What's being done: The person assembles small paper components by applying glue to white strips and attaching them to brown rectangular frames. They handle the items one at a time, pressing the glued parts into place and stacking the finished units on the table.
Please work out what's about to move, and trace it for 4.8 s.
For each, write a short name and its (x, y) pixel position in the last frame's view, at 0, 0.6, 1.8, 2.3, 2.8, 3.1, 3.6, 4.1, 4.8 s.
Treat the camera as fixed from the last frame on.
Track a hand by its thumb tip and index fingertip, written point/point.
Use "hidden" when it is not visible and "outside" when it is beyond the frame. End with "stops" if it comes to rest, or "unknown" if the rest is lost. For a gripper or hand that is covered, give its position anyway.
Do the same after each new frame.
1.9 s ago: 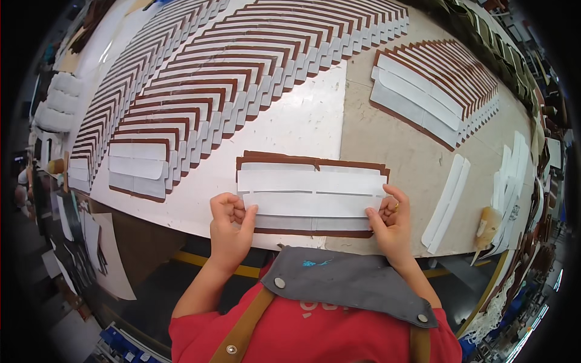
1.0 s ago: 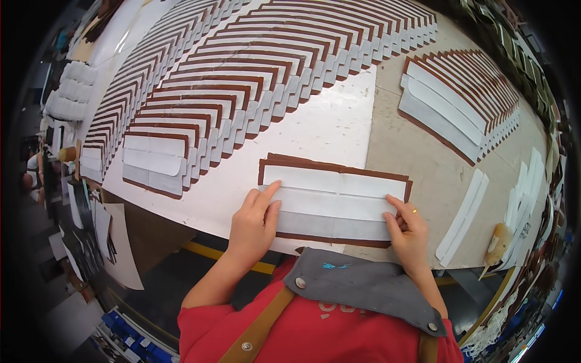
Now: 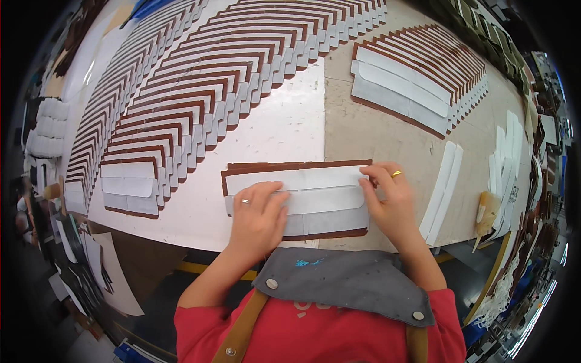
brown panel with gray lining: (300, 202) (300, 202) (298, 201) (316, 167) (389, 95) stops
white slotted strip: (299, 190) (304, 191) (298, 190) (318, 157) (392, 85) stops
white slotted strip: (443, 192) (443, 192) (443, 192) (443, 192) (443, 192) (443, 192) (443, 192) (438, 199) (403, 180)
left hand: (281, 210)/(285, 195) (293, 211)/(301, 198) (228, 192)/(209, 169) (238, 145)/(228, 122) (338, 62)/(330, 38) (339, 63)/(333, 38) (360, 80)/(362, 59) (364, 144)/(368, 131) (306, 187)/(306, 159)
right hand: (366, 181)/(366, 172) (318, 174)/(317, 169) (322, 174)/(322, 168) (387, 167)/(388, 157) (438, 103)/(444, 98) (436, 104)/(445, 100) (458, 124)/(456, 122) (442, 150)/(442, 148) (442, 174)/(435, 151)

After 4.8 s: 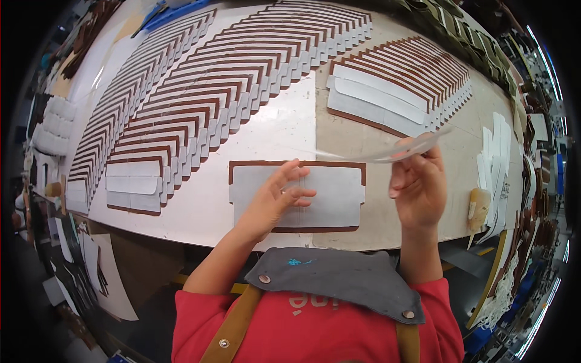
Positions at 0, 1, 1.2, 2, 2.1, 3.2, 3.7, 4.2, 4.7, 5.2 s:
white slotted strip: (377, 156) (298, 188) (298, 188) (299, 189) (299, 189) (294, 191) stops
left hand: (298, 182)/(298, 160) (245, 204)/(244, 192) (247, 204)/(248, 187) (244, 205)/(244, 184) (245, 204)/(244, 186) (281, 208)/(285, 201) (302, 212)/(311, 202) (318, 218)/(332, 196) (288, 215)/(293, 190) (257, 204)/(264, 186)
right hand: (418, 157)/(409, 138) (353, 209)/(353, 190) (353, 209)/(353, 192) (355, 206)/(354, 184) (360, 201)/(359, 182) (314, 175)/(315, 169) (367, 195)/(363, 183) (368, 200)/(349, 186) (368, 198)/(348, 187) (311, 173)/(311, 165)

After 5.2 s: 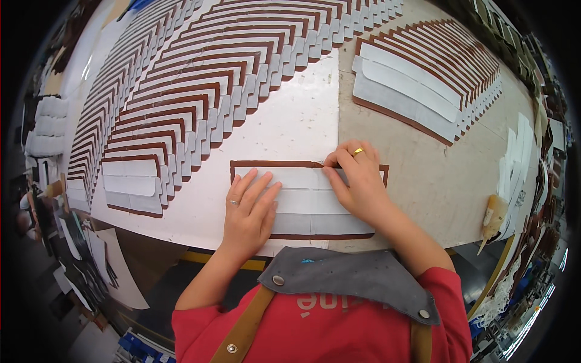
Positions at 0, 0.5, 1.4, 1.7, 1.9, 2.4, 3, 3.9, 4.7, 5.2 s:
brown panel with gray lining: (309, 201) (309, 201) (309, 201) (314, 201) (312, 200) (400, 98) (399, 101) (406, 103) (399, 95) (399, 95)
white slotted strip: (309, 189) (309, 189) (309, 189) (314, 188) (312, 187) (401, 87) (401, 87) (410, 91) (403, 85) (403, 85)
left hand: (268, 203)/(275, 185) (225, 186)/(215, 160) (230, 177)/(225, 160) (240, 181)/(230, 156) (242, 184)/(227, 150) (344, 56)/(336, 30) (343, 55)/(343, 31) (374, 73)/(378, 57) (406, 99)/(416, 81) (427, 159)/(440, 147)
right hand: (330, 171)/(330, 163) (333, 171)/(331, 167) (353, 211)/(349, 183) (393, 195)/(397, 165) (387, 188)/(384, 165) (453, 106)/(454, 100) (445, 105)/(452, 99) (450, 99)/(455, 96) (501, 194)/(506, 192) (509, 207)/(514, 210)

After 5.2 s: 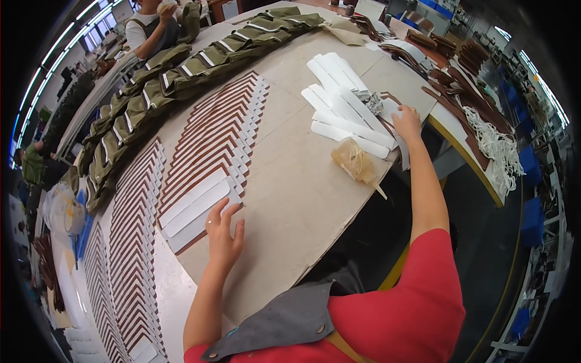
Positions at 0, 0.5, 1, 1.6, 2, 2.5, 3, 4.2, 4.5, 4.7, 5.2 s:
stack of brown lined panels: (398, 125) (401, 131) (427, 103) (256, 161) (229, 300) (227, 308) (233, 304) (233, 311) (229, 314) (227, 312) (229, 306)
left hand: (240, 222)/(237, 206) (249, 225)/(247, 210) (251, 233)/(251, 220) (217, 242)/(232, 229) (174, 318)/(189, 300) (193, 327)/(200, 311) (211, 324)/(208, 312) (213, 333)/(205, 325) (214, 333)/(205, 323) (212, 333)/(202, 324) (208, 328)/(200, 316)
right hand: (392, 115)/(400, 108) (420, 147)/(410, 149) (443, 93)/(447, 86) (335, 64)/(328, 51) (254, 243)/(245, 231) (242, 236)/(230, 231) (278, 238)/(269, 238) (264, 262)/(249, 243) (259, 253)/(249, 230) (252, 255)/(244, 231) (266, 275)/(255, 247)

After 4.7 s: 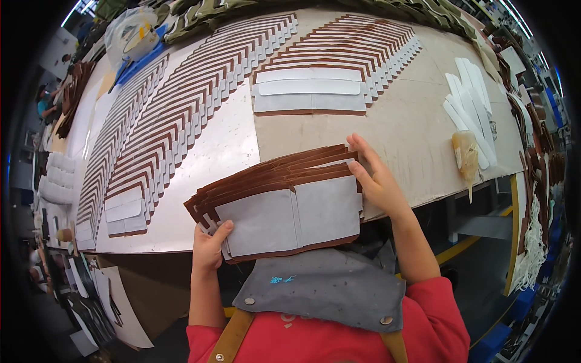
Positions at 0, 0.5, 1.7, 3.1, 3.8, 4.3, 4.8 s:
stack of brown lined panels: (282, 206) (289, 200) (341, 201) (376, 180) (363, 179) (353, 185) (343, 208)
left hand: (230, 222)/(224, 207) (231, 214)/(228, 197) (286, 208)/(277, 184) (329, 181)/(319, 160) (318, 179)/(304, 158) (302, 179)/(298, 167) (296, 203)/(291, 200)
right hand: (352, 163)/(353, 137) (352, 192)/(349, 160) (407, 180)/(404, 165) (443, 180)/(449, 160) (425, 192)/(428, 172) (362, 272)/(360, 277) (385, 254)/(383, 260)

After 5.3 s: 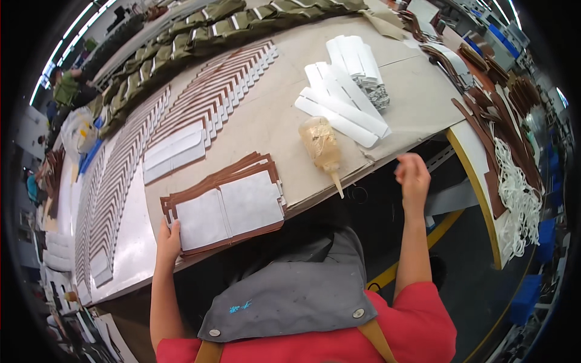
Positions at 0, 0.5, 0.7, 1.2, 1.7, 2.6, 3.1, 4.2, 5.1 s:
amber glue bottle: (321, 146) (345, 131) (425, 106) (430, 113) stops
stack of white strips: (354, 60) (354, 60) (354, 60) (357, 66) (356, 63) (426, 51) (457, 103) (453, 89) (453, 89)
crumpled gray lump: (373, 93) (373, 93) (373, 93) (373, 93) (373, 93) (373, 93) (385, 99) (402, 75) (396, 72)
white slotted strip: (341, 117) (341, 117) (341, 117) (341, 117) (341, 117) (341, 117) (341, 117) (346, 120) (291, 118)
small bunch of white strips: (336, 89) (336, 89) (336, 89) (336, 89) (336, 89) (336, 89) (336, 89) (336, 89) (333, 107)
left hand: (175, 222)/(168, 213) (254, 169)/(254, 153) (293, 162)/(297, 146) (312, 161)/(319, 147) (357, 78)/(353, 71) (387, 108)/(392, 99) (377, 117)/(379, 106) (317, 118)/(304, 98) (267, 103)/(268, 87)
right hand: (406, 156)/(398, 158) (349, 144)/(349, 115) (423, 114)/(434, 95) (372, 63)/(379, 78) (364, 61)/(372, 77) (431, 53)/(431, 52) (464, 105)/(467, 101) (409, 78)/(405, 70) (331, 95)/(343, 83)

